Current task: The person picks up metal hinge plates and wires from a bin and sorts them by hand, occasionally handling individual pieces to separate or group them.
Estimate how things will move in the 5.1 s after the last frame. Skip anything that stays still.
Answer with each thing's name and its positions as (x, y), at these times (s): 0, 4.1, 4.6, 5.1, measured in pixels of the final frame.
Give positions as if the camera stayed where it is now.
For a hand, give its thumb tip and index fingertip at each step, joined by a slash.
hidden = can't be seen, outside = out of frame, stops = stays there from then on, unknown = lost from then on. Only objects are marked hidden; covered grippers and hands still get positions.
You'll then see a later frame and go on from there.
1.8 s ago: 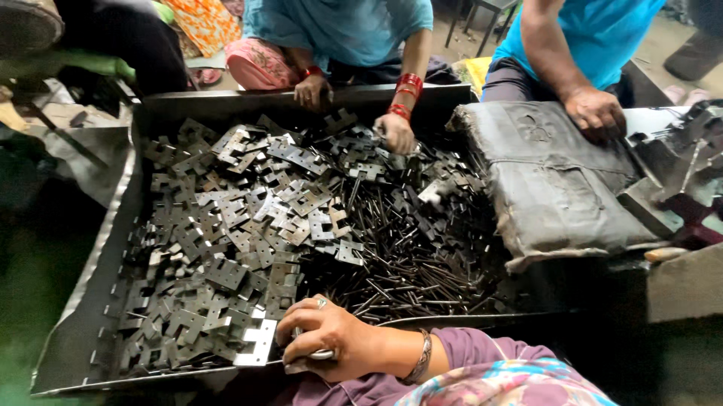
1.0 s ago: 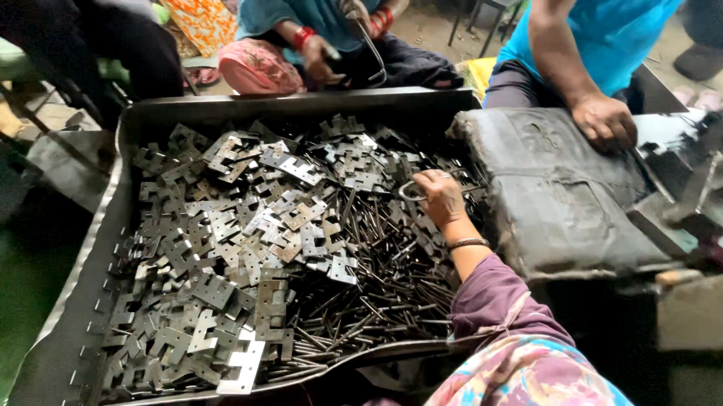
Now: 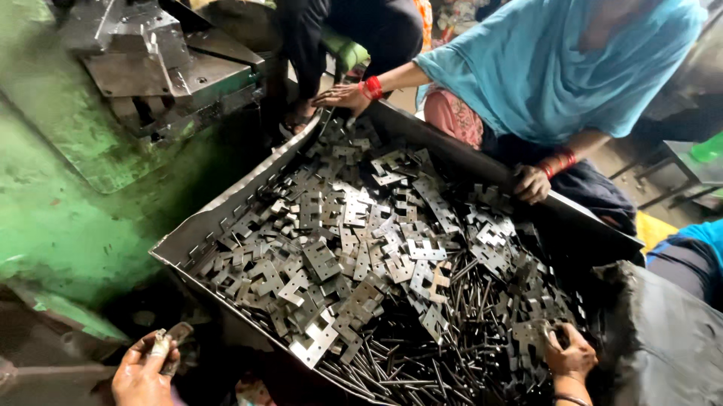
bent wire hook: (554, 335) (515, 367) (363, 370) outside
right hand: (548, 326)/(558, 320) (523, 348)/(526, 346) (402, 368)/(408, 350) (587, 384)/(589, 394)

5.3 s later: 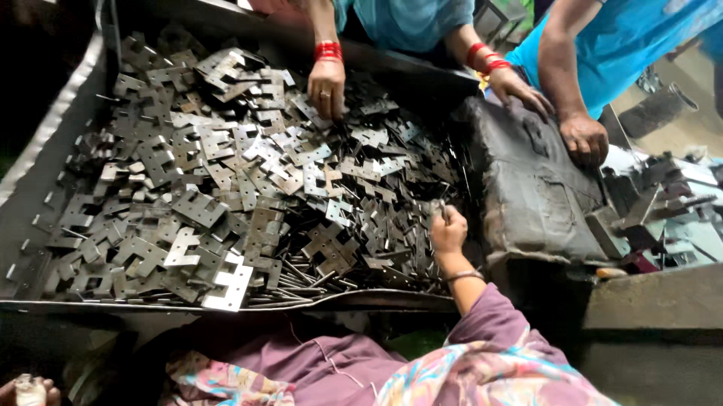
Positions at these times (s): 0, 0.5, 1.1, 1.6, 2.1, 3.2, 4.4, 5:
bent wire hook: (443, 211) (382, 200) (112, 209) (76, 222) stops
steel hinge plate: hidden hidden hidden hidden hidden (401, 233) (512, 191) (509, 192)
left hand: (42, 333)/(73, 315) (49, 362)/(43, 360) (98, 378)/(83, 369) (200, 343)/(195, 310) (234, 287)/(245, 274) (295, 268)/(299, 264) (252, 271)/(255, 256) (301, 279)/(296, 273)
right hand: (439, 203)/(441, 214) (365, 196)/(366, 195) (106, 231)/(29, 213) (391, 273)/(367, 241) (376, 252)/(341, 228) (398, 213)/(391, 214) (509, 204)/(514, 179) (361, 235)/(349, 200)

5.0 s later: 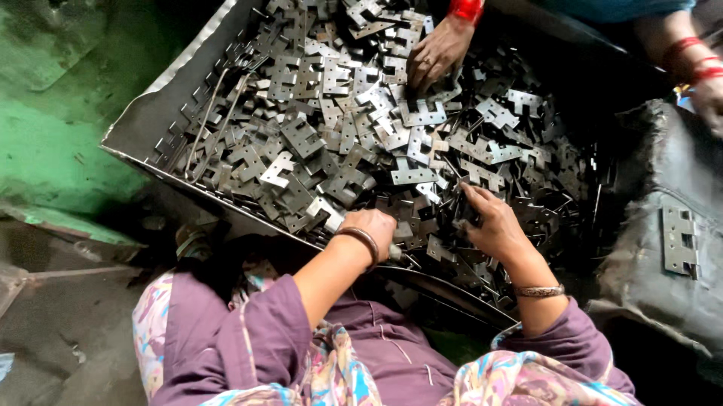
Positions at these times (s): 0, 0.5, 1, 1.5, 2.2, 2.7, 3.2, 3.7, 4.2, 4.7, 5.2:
steel hinge plate: (463, 203) (510, 221) (470, 204) (468, 202) (406, 223) (630, 209) (664, 216) (680, 233) hidden hidden hidden
steel hinge plate: hidden (379, 212) (378, 215) (378, 229) (398, 224) (630, 209) (664, 216) hidden hidden hidden hidden
steel hinge plate: hidden hidden (334, 216) (334, 216) (334, 216) (332, 213) (323, 173) (358, 203) (387, 226) (505, 207) (384, 233)
left hand: (383, 238)/(381, 231) (359, 231)/(370, 213) (409, 229)/(405, 213) (394, 212)/(393, 204) (423, 233)/(419, 218) (312, 200)/(309, 185) (302, 164)/(304, 161) (366, 235)/(370, 220) (365, 230)/(374, 219) (325, 206)/(321, 187) (368, 226)/(376, 220)
right hand: (461, 219)/(463, 177) (528, 204)/(522, 194) (467, 226)/(487, 173) (469, 229)/(478, 188) (427, 260)/(418, 223) (624, 244)/(651, 210) (666, 237)/(692, 220) (673, 227)/(674, 215) (416, 227)/(410, 199) (516, 197)/(519, 166) (394, 271)/(376, 231)

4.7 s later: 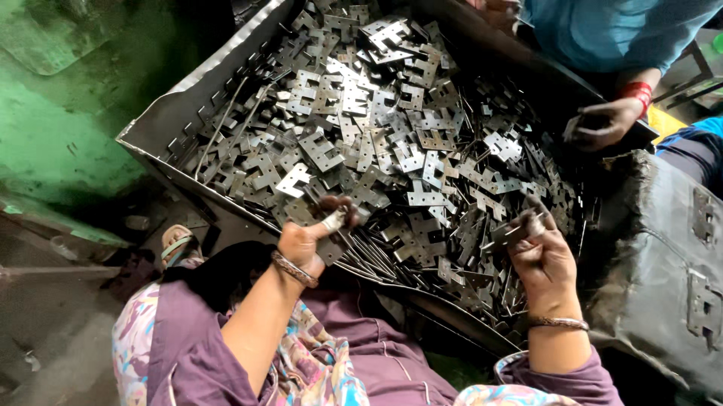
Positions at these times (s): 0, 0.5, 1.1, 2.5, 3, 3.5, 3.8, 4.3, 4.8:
steel hinge plate: (511, 231) (392, 248) outside hidden hidden hidden hidden hidden hidden
steel hinge plate: hidden hidden hidden (480, 243) (491, 276) (489, 241) (417, 259) (657, 260) (705, 316)
left hand: (336, 217)/(334, 198) (375, 241)/(382, 235) (362, 219)/(364, 210) (360, 243)/(358, 248) (365, 253)/(368, 254) (387, 231)/(392, 216) (416, 236)/(424, 236) (354, 226)/(358, 209) (343, 205)/(346, 202)
right hand: (521, 222)/(524, 194) (399, 287)/(386, 244) (706, 304)/outside (477, 275)/(470, 257) (501, 268)/(494, 257) (485, 266)/(493, 228) (426, 286)/(423, 252) (640, 290)/(662, 271) (535, 249)/(553, 228)

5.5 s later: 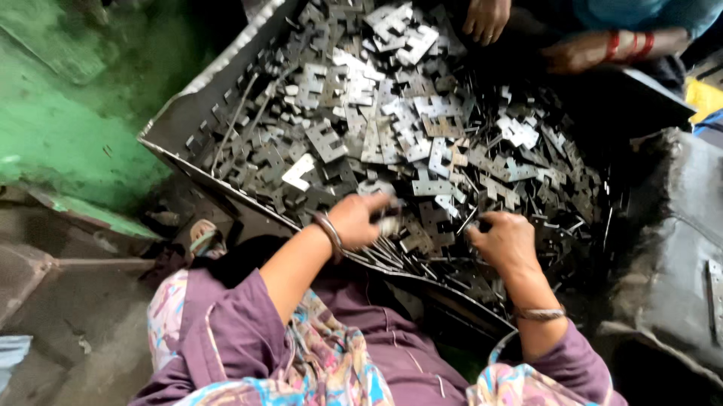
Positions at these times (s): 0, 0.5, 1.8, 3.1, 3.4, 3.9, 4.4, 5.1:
steel hinge plate: hidden (508, 238) (590, 240) (718, 303) hidden hidden hidden hidden
steel hinge plate: hidden hidden hidden (435, 227) (545, 236) (426, 194) (534, 245) outside
left hand: (387, 223)/(396, 204) (381, 218)/(394, 209) (321, 210)/(342, 189) (382, 227)/(379, 225) (361, 215)/(364, 211) (351, 197)/(361, 180) (369, 214)/(365, 191) (354, 198)/(368, 185)
right hand: (471, 230)/(486, 218) (520, 252)/(527, 230) (588, 263)/(595, 238) (439, 231)/(443, 223) (547, 227)/(539, 212) (423, 222)/(424, 191) (535, 261)/(526, 230) (501, 253)/(518, 223)

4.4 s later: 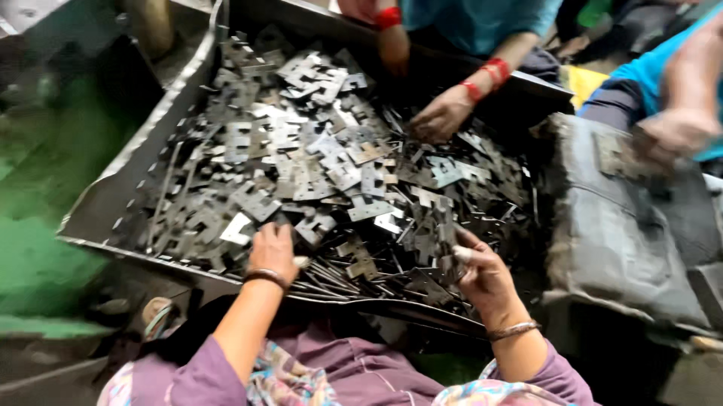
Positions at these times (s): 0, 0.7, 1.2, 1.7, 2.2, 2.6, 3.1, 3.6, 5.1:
steel hinge plate: (447, 242) (605, 244) (605, 244) (605, 244) (605, 244) (605, 244) hidden hidden hidden
steel hinge plate: hidden (434, 243) (437, 234) (428, 247) (429, 237) (369, 286) (583, 202) (592, 231) hidden
steel hinge plate: hidden (288, 235) (224, 219) (268, 239) stops
steel hinge plate: hidden hidden (305, 236) (305, 236) (305, 236) (305, 236) (310, 227) (332, 240) (350, 297)
left hand: (301, 252)/(290, 230) (276, 242)/(286, 226) (204, 219)/(199, 205) (336, 294)/(350, 282) (299, 239)/(303, 227) (355, 258)/(365, 248) (313, 241)/(290, 226) (306, 234)/(302, 217) (336, 263)/(361, 255)
right hand: (457, 254)/(444, 227) (430, 253)/(438, 222) (452, 234)/(457, 224) (446, 237)/(451, 222) (445, 258)/(439, 233) (379, 298)/(370, 266) (578, 219)/(588, 198) (427, 282)/(421, 258) (372, 319)/(353, 290)

